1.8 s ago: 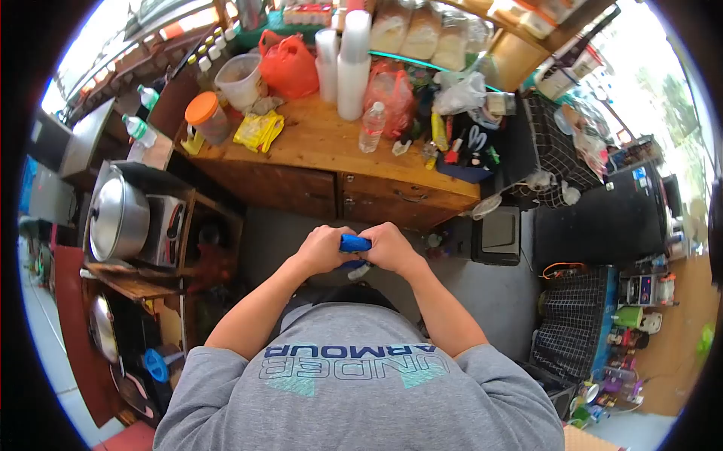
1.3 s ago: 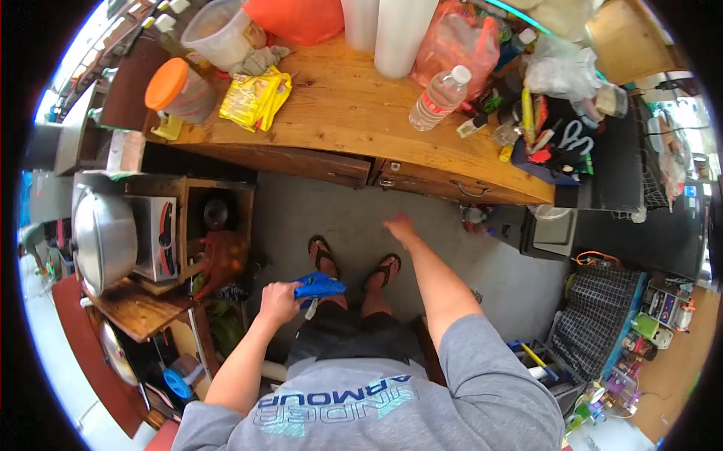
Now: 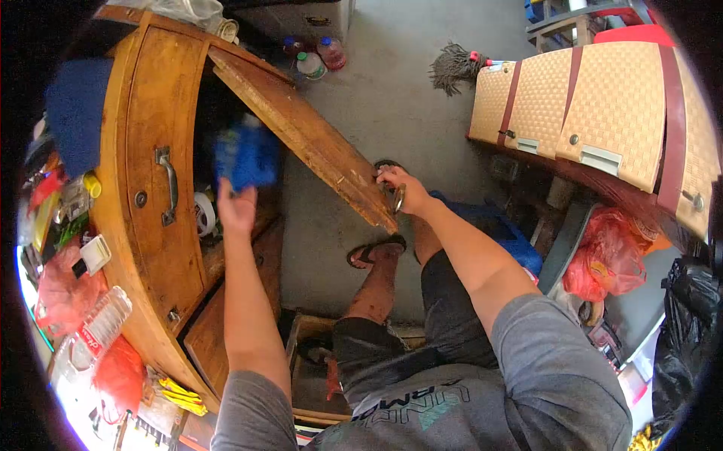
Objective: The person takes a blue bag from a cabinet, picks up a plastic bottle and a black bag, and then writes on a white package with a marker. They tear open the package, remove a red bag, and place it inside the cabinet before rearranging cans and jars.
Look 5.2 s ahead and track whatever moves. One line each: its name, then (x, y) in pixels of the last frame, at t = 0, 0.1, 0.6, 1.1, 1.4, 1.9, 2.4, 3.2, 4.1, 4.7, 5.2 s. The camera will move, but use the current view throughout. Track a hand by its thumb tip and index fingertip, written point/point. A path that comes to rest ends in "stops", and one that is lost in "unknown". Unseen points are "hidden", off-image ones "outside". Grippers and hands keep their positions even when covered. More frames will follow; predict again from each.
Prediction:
blue bag with yellow print: (247, 156) (221, 134) hidden hidden hidden hidden hidden hidden hidden hidden hidden
wooden cabinet door: (305, 138) (306, 142) (251, 163) stops
clear plastic bottle with green label: outside outside outside outside outside outside outside outside (141, 376) (304, 89) (301, 88)
left hand: (224, 179)/(234, 172) (198, 187)/(218, 172) (314, 343)/(306, 335) (360, 419)/(345, 409) (367, 448)/(352, 434) outside outside outside (125, 419)/(126, 405) (298, 87)/(284, 105) (300, 86)/(291, 102)
right hand: (386, 202)/(379, 181) (383, 208)/(375, 188) (303, 266)/(273, 247) (375, 265)/(372, 251) (405, 161)/(397, 153) (245, 267)/(246, 252) (232, 391)/(230, 370) (227, 366)/(224, 345) (328, 400)/(281, 347) (426, 358)/(421, 301) (399, 345)/(385, 297)

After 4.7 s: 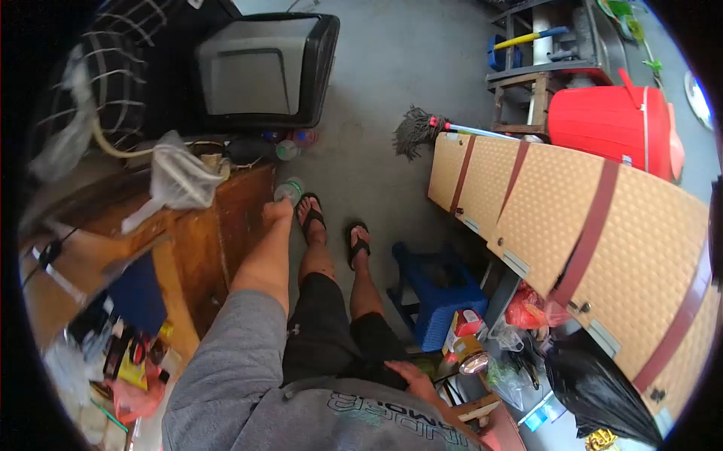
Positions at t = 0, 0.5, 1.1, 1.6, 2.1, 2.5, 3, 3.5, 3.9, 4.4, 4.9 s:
clear plastic bottle with green label: (289, 192) (282, 172) stops
clear plastic bottle with green label: outside outside outside outside outside outside outside outside outside outside (291, 357)
left hand: (286, 196)/(275, 209) (282, 173)/(275, 186) (302, 226)/(292, 221) (313, 408)/(298, 395) outside outside outside outside outside outside (292, 406)/(280, 398)
right hand: (395, 389)/(389, 363) (380, 381)/(369, 357) (384, 390)/(374, 367) (411, 415)/(408, 395) outside/(340, 446) (277, 443)/(280, 436) (286, 408)/(282, 396) (279, 436)/(284, 428) (325, 392)/(333, 382) (433, 347)/(436, 343) (443, 366)/(441, 366)

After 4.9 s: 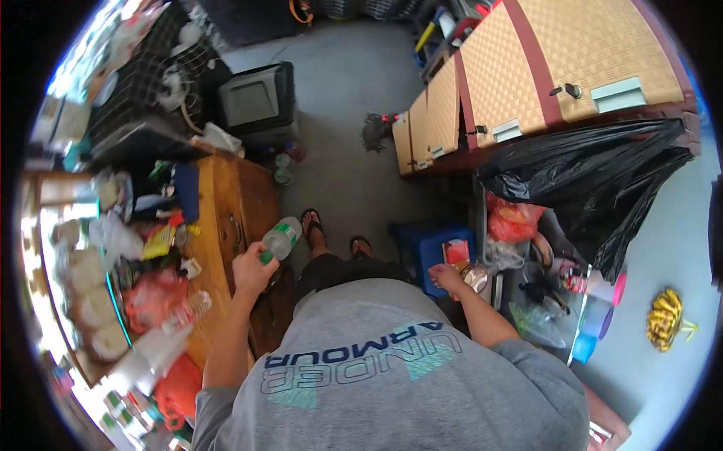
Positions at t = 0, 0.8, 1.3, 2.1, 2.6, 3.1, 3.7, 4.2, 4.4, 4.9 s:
clear plastic bottle with green label: (280, 239) (298, 174) (298, 168) hidden hidden hidden hidden hidden hidden hidden
left hand: (273, 259)/(264, 249) (299, 173)/(291, 173) (296, 166)/(289, 167) (290, 302)/(280, 293) outside outside outside outside outside outside
right hand: (428, 270)/(430, 275) (413, 351)/(409, 352) (407, 329)/(404, 331) (424, 263)/(427, 261) (343, 259)/(345, 250) (296, 319)/(299, 310) (280, 333)/(284, 325) (312, 320)/(316, 313) (315, 307)/(318, 299) (278, 297)/(279, 284)

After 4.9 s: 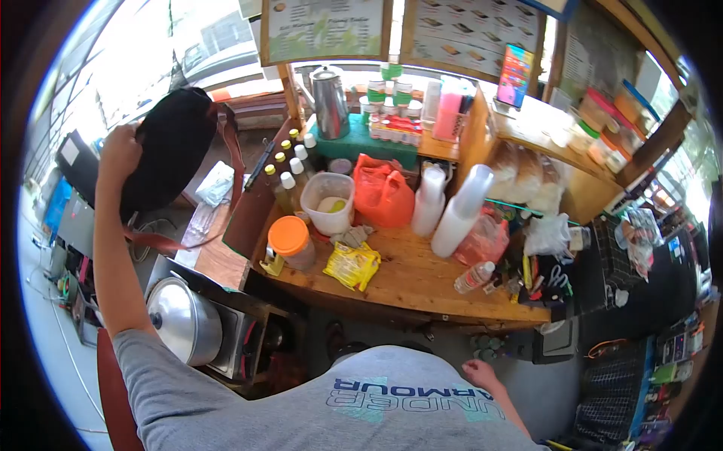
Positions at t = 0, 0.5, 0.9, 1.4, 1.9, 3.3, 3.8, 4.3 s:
black bag with brown strap: (167, 150) (188, 146) (438, 321) (417, 276) (403, 273) (416, 279) stops
left hand: (138, 132)/(137, 128) (96, 116)/(102, 81) (392, 298)/(396, 290) (408, 271)/(409, 267) (339, 310)/(332, 304) (217, 202)/(214, 211) (216, 201)/(217, 203) (191, 172)/(193, 174)
right hand: (464, 368)/(467, 367) (467, 329)/(453, 327) (452, 328)/(418, 320) (437, 314)/(427, 309) (414, 300)/(407, 301) (395, 321)/(402, 325) (400, 326)/(403, 331) (406, 356)/(413, 358)

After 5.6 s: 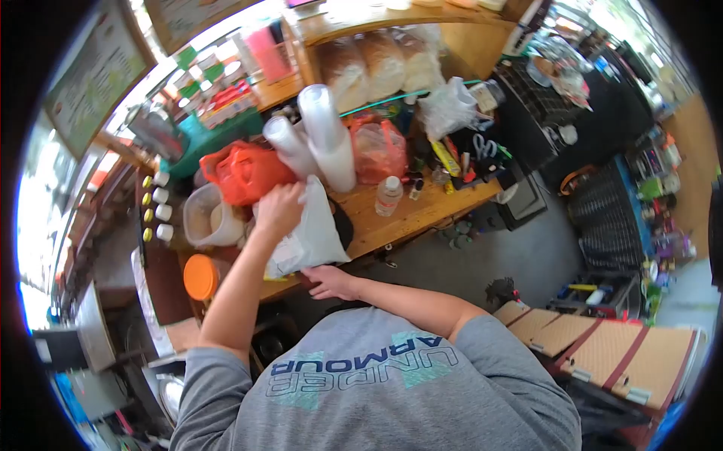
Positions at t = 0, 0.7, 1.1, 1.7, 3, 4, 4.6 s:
white marker with black ends: hidden (508, 160) (543, 140) (372, 245) (247, 236) (254, 235) (259, 235)
left hand: (302, 201)/(299, 192) (320, 248)/(316, 247) (404, 267)/(400, 264) (398, 238)/(402, 248) (260, 230)/(259, 231) (265, 228)/(264, 227) (271, 230)/(269, 228)
right hand: (307, 267)/(308, 272) (506, 167)/(513, 165) (550, 141)/(552, 140) (412, 243)/(412, 254) (448, 303)/(456, 300) (449, 307)/(458, 308) (451, 309)/(457, 312)

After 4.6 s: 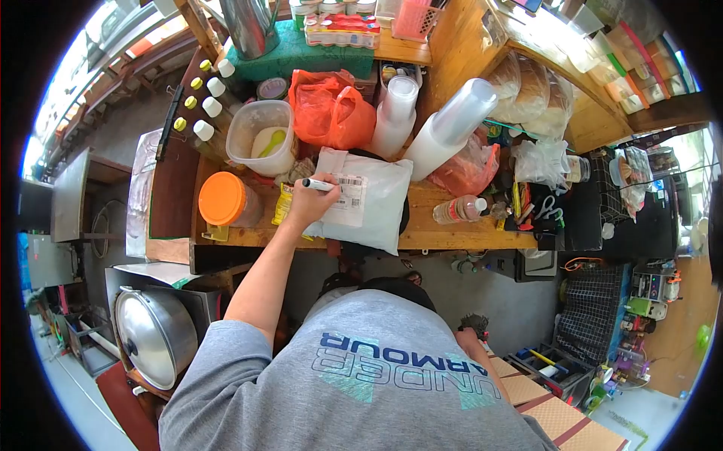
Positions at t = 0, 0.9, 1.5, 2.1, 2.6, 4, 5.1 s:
white marker with black ends: (320, 186) (323, 188) (316, 184) (314, 189) (307, 187) (336, 169) (342, 170)
left hand: (337, 187)/(334, 184) (342, 188)/(339, 186) (335, 188)/(332, 185) (331, 188)/(328, 185) (328, 188)/(324, 186) (353, 177)/(349, 175) (357, 178)/(353, 176)

